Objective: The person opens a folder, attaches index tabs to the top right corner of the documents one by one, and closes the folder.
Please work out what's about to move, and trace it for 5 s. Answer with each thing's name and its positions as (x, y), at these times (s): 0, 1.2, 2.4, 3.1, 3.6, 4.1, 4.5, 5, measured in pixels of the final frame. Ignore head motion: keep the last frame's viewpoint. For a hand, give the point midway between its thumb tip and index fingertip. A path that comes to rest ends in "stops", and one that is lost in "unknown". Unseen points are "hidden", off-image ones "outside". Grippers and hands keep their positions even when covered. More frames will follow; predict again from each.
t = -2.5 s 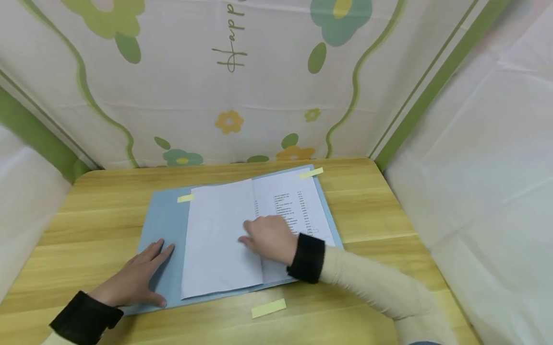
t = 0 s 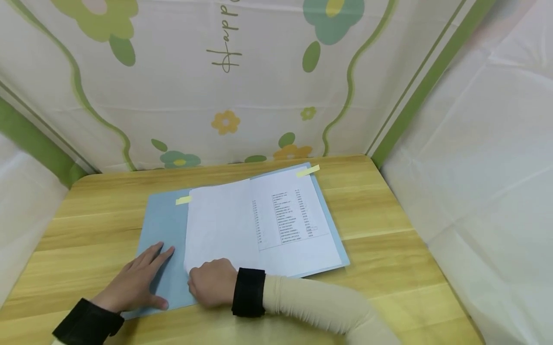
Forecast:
printed sheet with yellow tab: (221, 236) (266, 224) (287, 225) stops
left hand: (170, 281) (169, 282) (169, 281) (167, 281) (166, 281) (156, 266) (95, 217) (95, 232)
right hand: (194, 290) (296, 264) (338, 274) (340, 269) (335, 248) (299, 221) (260, 219) (246, 230)

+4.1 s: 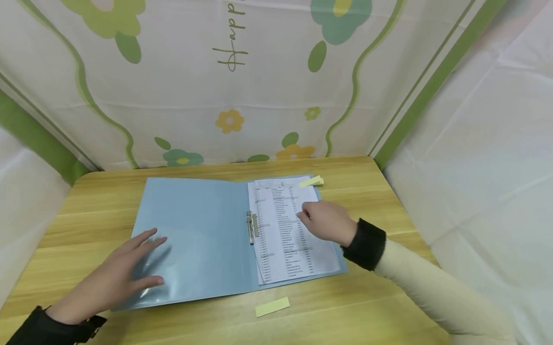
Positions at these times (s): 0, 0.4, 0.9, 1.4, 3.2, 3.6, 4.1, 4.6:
light blue folder: (239, 236) (239, 236) (239, 236) (233, 234) (231, 230) (227, 231) (234, 236) (245, 234)
left hand: (161, 264) (102, 214) (101, 229) (103, 233) unknown
right hand: (304, 222) (265, 219) (250, 229) (250, 232) (253, 218) (246, 230) (247, 230) (291, 211)

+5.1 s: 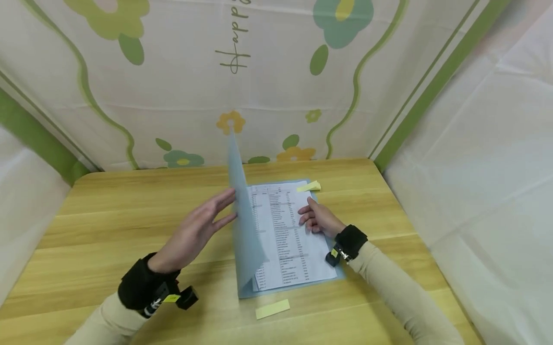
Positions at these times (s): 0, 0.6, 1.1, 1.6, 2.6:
light blue folder: hidden (284, 224) (285, 231) (286, 234) (279, 236)

